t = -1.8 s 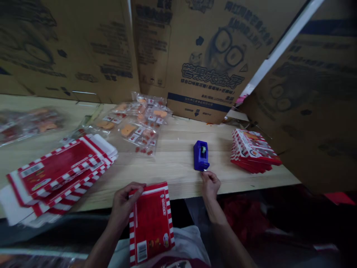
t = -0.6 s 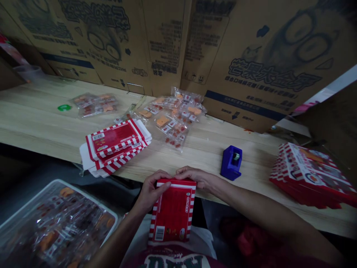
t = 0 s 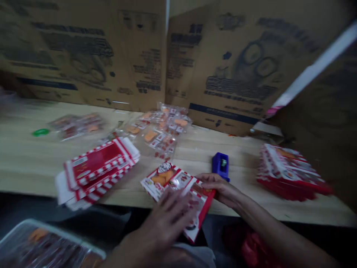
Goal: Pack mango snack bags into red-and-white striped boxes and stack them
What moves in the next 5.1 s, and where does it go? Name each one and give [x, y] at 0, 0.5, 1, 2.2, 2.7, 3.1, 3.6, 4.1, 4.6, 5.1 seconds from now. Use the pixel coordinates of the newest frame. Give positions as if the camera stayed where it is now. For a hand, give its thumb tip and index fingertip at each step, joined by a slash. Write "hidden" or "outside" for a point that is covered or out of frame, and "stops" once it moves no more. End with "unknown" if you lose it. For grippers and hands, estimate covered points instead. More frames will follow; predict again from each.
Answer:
red-and-white striped box: [178, 197] [239, 179] [298, 161] stops
red-and-white striped box: [99, 160] [104, 162] [107, 164] [138, 196] [144, 195] [144, 195] [146, 196] [144, 197] [165, 215] [165, 225]
clear mango snack bag: [159, 141] [159, 141] [159, 141] [173, 153] [185, 183] [183, 182] [180, 183] hidden hidden hidden

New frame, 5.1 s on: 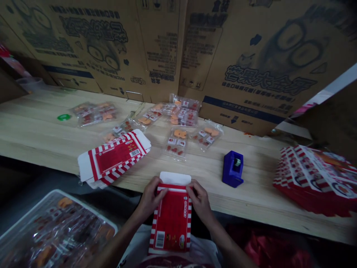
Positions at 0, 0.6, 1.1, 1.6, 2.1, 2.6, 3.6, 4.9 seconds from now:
red-and-white striped box: [172, 214] [167, 219] [167, 217] [169, 219] [176, 217] [175, 217] [175, 224] [229, 165]
left hand: [166, 189]/[164, 188] [161, 186]/[163, 191] [162, 183]/[161, 188] [165, 189]/[168, 189] [170, 186]/[170, 188] [170, 185]/[169, 187] [177, 189]/[177, 192] unknown
right hand: [187, 188]/[186, 191] [181, 187]/[178, 190] [179, 183]/[181, 188] [182, 191]/[180, 192] [240, 175]/[241, 176] [237, 184]/[233, 186] [179, 195]/[185, 188] [265, 175]/[257, 166]

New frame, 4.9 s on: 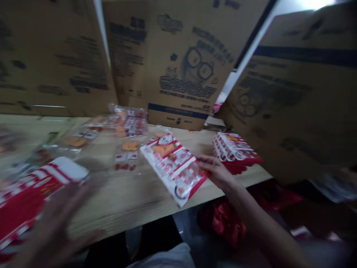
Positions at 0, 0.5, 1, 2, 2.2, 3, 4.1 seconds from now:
red-and-white striped box: [174, 167] [216, 158] [253, 149] [233, 146] stops
red-and-white striped box: [31, 197] hidden hidden [133, 229] [131, 233] [135, 235] [136, 235]

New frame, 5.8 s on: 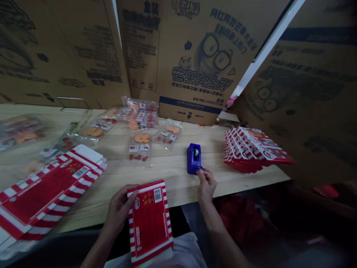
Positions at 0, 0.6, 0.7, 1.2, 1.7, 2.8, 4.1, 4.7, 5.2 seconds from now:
red-and-white striped box: [150, 222] [114, 233] [114, 236] [110, 247] [124, 207] [118, 198] [124, 199] [142, 218] [149, 231]
clear mango snack bag: [139, 147] [139, 147] [139, 147] [139, 147] [139, 147] [170, 175] hidden hidden hidden
left hand: [138, 193]/[139, 187] [129, 183]/[130, 184] [133, 187]/[133, 189] [133, 197]/[135, 197] [90, 192]/[88, 189] [130, 209]/[122, 179] [142, 206]/[134, 178] [135, 200]/[126, 180] [139, 206]/[135, 204]
right hand: [200, 170]/[198, 172] [188, 176]/[188, 180] [170, 183]/[171, 188] [137, 206]/[140, 199] [145, 146]/[148, 150] [166, 155]/[162, 151] [151, 181]/[151, 173] [157, 188]/[162, 177] [160, 192]/[162, 196]

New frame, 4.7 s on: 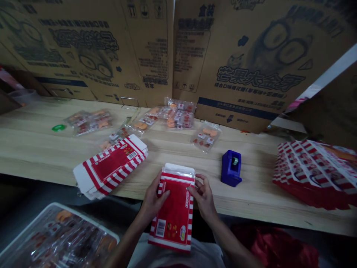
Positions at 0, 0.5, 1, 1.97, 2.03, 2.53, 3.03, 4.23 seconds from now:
red-and-white striped box: [174, 208] [179, 222] [177, 224] [177, 225] [176, 226] [182, 224] [182, 224] [183, 230]
left hand: [170, 190]/[164, 170] [173, 196]/[169, 193] [169, 192]/[168, 187] [171, 194]/[175, 191] [172, 196]/[176, 190] [176, 190]/[174, 194] [175, 191]/[174, 193] [180, 193]/[180, 198]
right hand: [190, 186]/[195, 177] [192, 191]/[193, 195] [188, 191]/[186, 192] [189, 192]/[189, 192] [191, 193]/[191, 194] [231, 179]/[233, 176] [237, 180]/[234, 181] [185, 199]/[183, 187]

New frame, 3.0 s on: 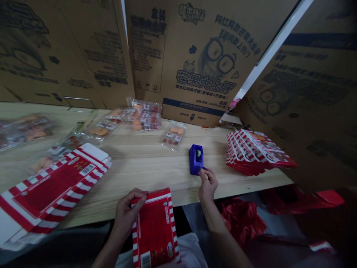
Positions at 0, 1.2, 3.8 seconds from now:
red-and-white striped box: [155, 229] [155, 236] [238, 143]
red-and-white striped box: [50, 189] [50, 189] [40, 176]
left hand: [145, 197]/[145, 200] [151, 198]/[151, 203] [65, 186]/[47, 154]
right hand: [202, 170]/[199, 171] [156, 203]/[154, 191] [192, 152]/[192, 149]

